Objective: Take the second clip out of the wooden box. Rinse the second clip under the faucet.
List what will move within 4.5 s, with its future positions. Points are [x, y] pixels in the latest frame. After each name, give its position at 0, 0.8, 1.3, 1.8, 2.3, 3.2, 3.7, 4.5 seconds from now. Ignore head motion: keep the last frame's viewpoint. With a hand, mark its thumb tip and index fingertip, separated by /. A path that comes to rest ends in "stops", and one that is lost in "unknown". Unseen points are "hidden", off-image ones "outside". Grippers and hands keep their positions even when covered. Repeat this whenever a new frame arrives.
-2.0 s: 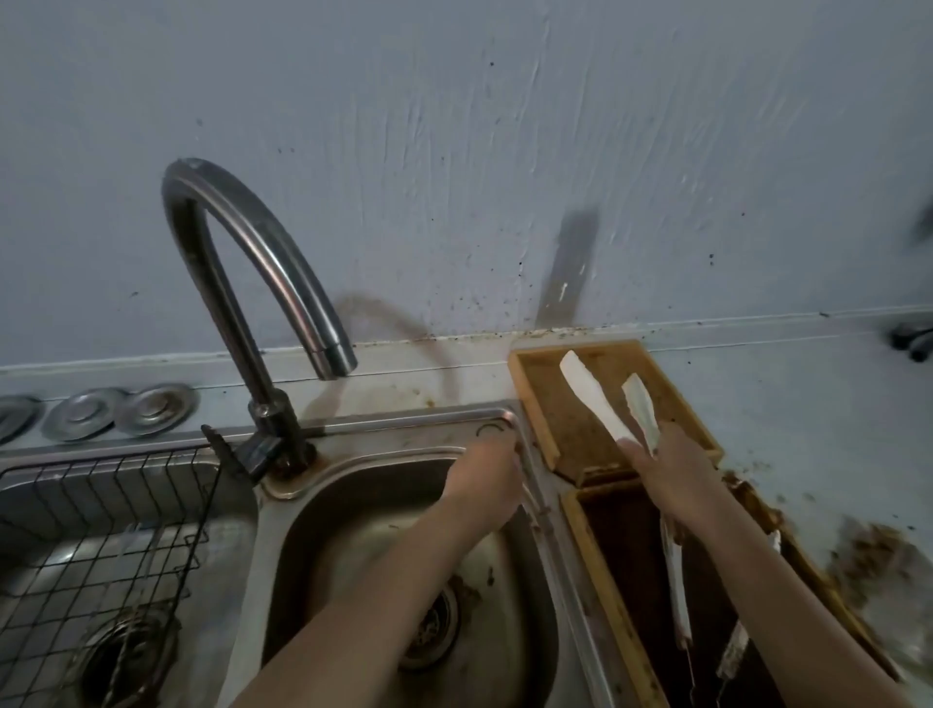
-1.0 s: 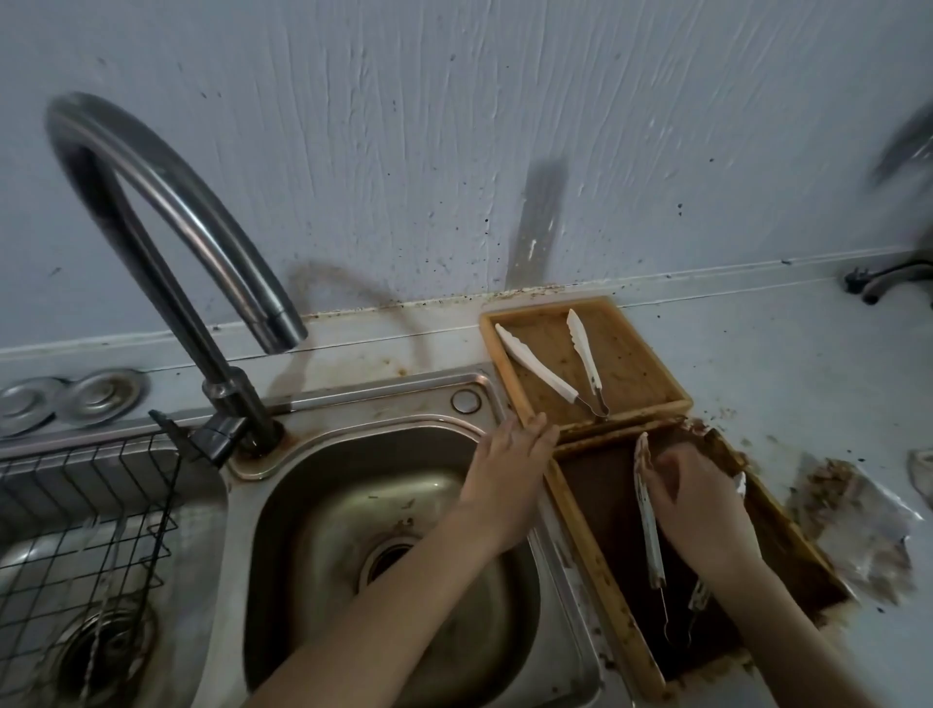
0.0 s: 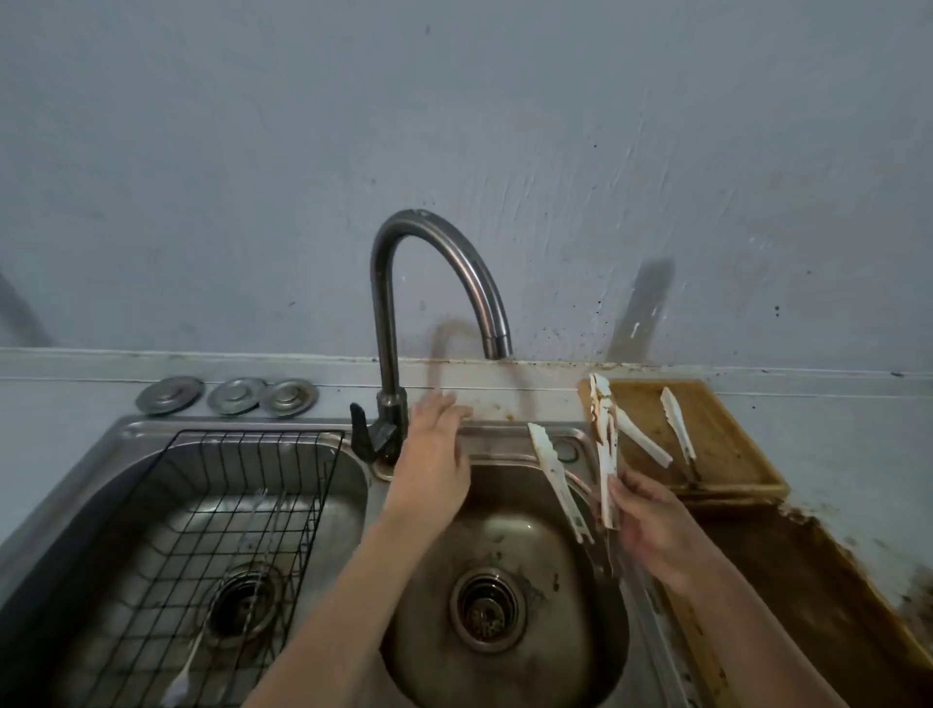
white plastic tongs: [585, 479] [528, 466] [524, 461] [523, 457] [522, 455] [483, 439] [483, 436] [477, 475]
left hand: [457, 439]/[471, 401] [368, 437]/[368, 419] [367, 439]/[365, 432] [368, 441]/[365, 434] [381, 447]/[354, 416] [487, 504]/[470, 465] [483, 505]/[471, 477] [487, 493]/[497, 496]
right hand: [605, 483]/[586, 479] [546, 448]/[515, 456] [542, 449]/[511, 456] [531, 466]/[515, 456] [528, 462]/[514, 452] [476, 471]/[470, 452] [456, 485]/[469, 451] [509, 486]/[499, 495]

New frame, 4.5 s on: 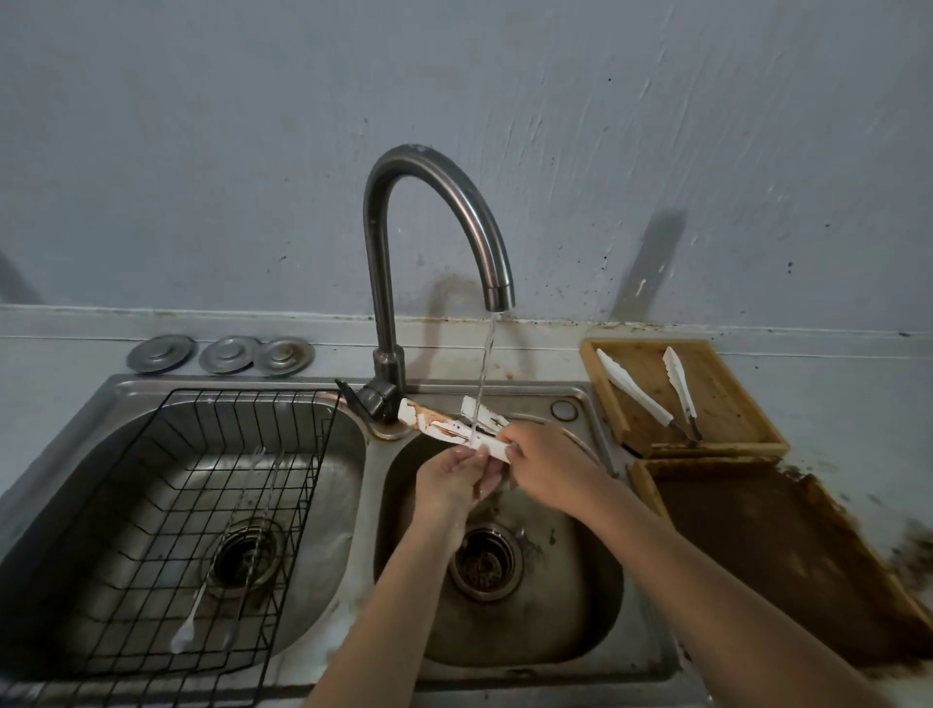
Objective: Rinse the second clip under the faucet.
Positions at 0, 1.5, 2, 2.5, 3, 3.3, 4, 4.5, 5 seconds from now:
white plastic tongs: [474, 434] [467, 435] [486, 439] [511, 443] [511, 450] [517, 449] [533, 441] [535, 441] [535, 429]
left hand: [484, 451]/[494, 454] [471, 441]/[491, 456] [455, 439]/[482, 456] [466, 434]/[484, 458] [438, 432]/[465, 465] [461, 435]/[473, 479] [453, 431]/[472, 451] [441, 432]/[471, 447] [453, 447]/[468, 456]
right hand: [506, 444]/[495, 453] [491, 435]/[506, 458] [515, 440]/[528, 461] [547, 446]/[555, 467] [548, 453]/[561, 476] [542, 452]/[560, 473] [565, 432]/[565, 404] [582, 428]/[594, 473] [576, 432]/[579, 455]

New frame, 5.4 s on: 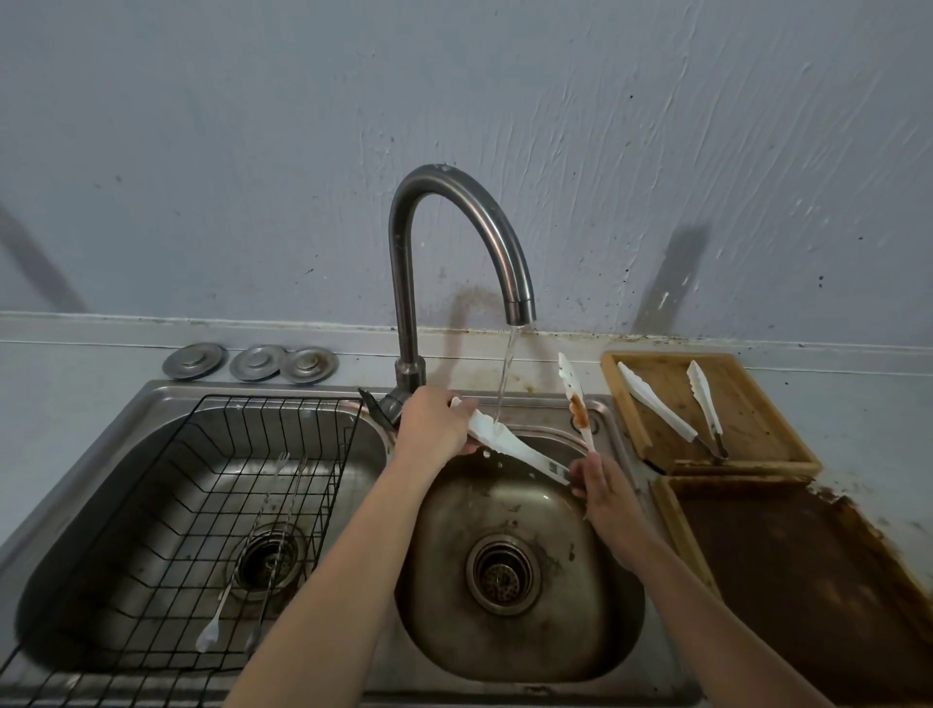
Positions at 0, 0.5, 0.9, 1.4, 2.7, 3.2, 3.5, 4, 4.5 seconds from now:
white plastic tongs: [551, 436] [556, 448] [566, 462] [553, 447] [504, 400] [494, 420] [487, 434] [493, 432] [500, 451]
left hand: [472, 398]/[470, 403] [488, 455]/[502, 436] [500, 469]/[512, 477] [499, 440]/[487, 414] [491, 431]/[512, 420] [505, 452]/[511, 441] [510, 468]/[517, 457] [522, 458]/[526, 450] [494, 438]/[514, 448]
right hand: [583, 449]/[566, 474] [602, 462]/[586, 478] [616, 474]/[601, 495] [591, 464]/[573, 495] [518, 453]/[511, 433] [501, 463]/[501, 450] [501, 476]/[499, 460] [513, 473]/[507, 456] [530, 487]/[531, 485]

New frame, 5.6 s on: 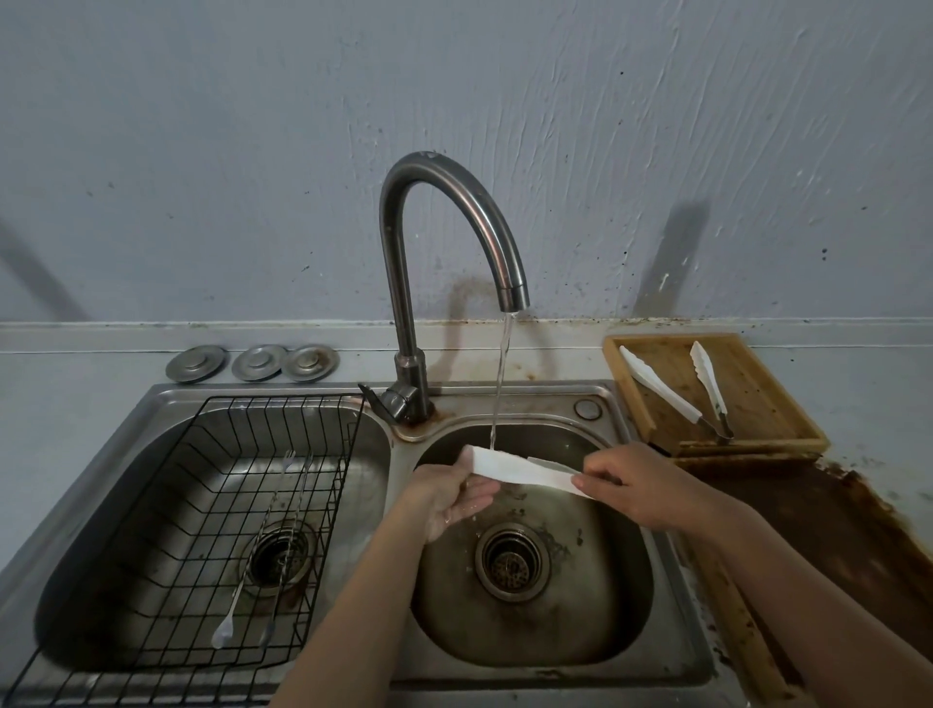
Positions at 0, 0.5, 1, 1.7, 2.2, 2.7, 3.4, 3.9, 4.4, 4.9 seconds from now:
white plastic tongs: [531, 473] [548, 449] [554, 436] [547, 433] [546, 452] [514, 462] [547, 472] [508, 428] [490, 427] [486, 441]
left hand: [478, 456]/[487, 477] [495, 438]/[497, 442] [474, 420]/[492, 426] [484, 423]/[497, 408] [506, 421]/[514, 412] [469, 388]/[486, 394] [501, 406]/[517, 395] [453, 429]/[472, 438] [474, 456]/[502, 466] [436, 453]/[458, 460]
right hand: [569, 476]/[591, 500] [566, 473]/[589, 491] [569, 469]/[579, 470] [570, 477]/[584, 434] [573, 495]/[573, 458] [524, 506]/[523, 497] [550, 523]/[563, 519] [540, 422]/[534, 404] [478, 385]/[482, 379] [485, 412]/[502, 408]

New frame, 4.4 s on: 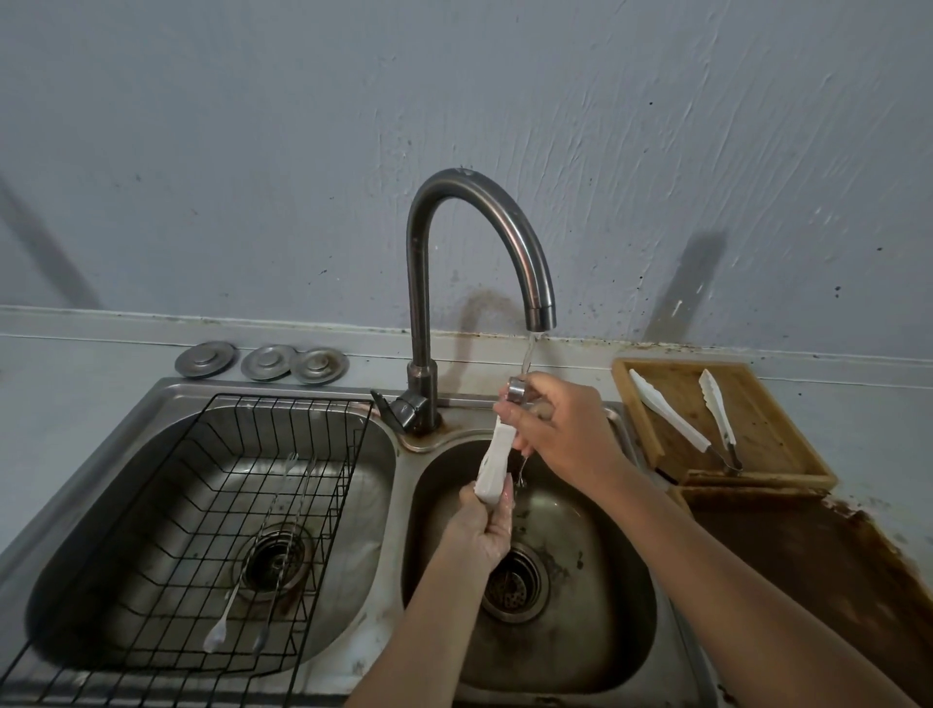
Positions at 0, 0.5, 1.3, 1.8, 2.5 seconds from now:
white plastic tongs: [501, 444] [496, 457] [514, 459] [546, 412] [564, 573]
metal faucet lever handle: [392, 410] [392, 410] [393, 406] [398, 392] [398, 394]
left hand: [482, 471]/[509, 483] [443, 465]/[464, 474] [397, 412]/[385, 405] [403, 418]/[381, 393] [418, 422]/[390, 392]
right hand: [496, 401]/[500, 395] [501, 429]/[517, 425] [523, 431]/[491, 478] [559, 415]/[543, 456] [571, 569]/[578, 571]

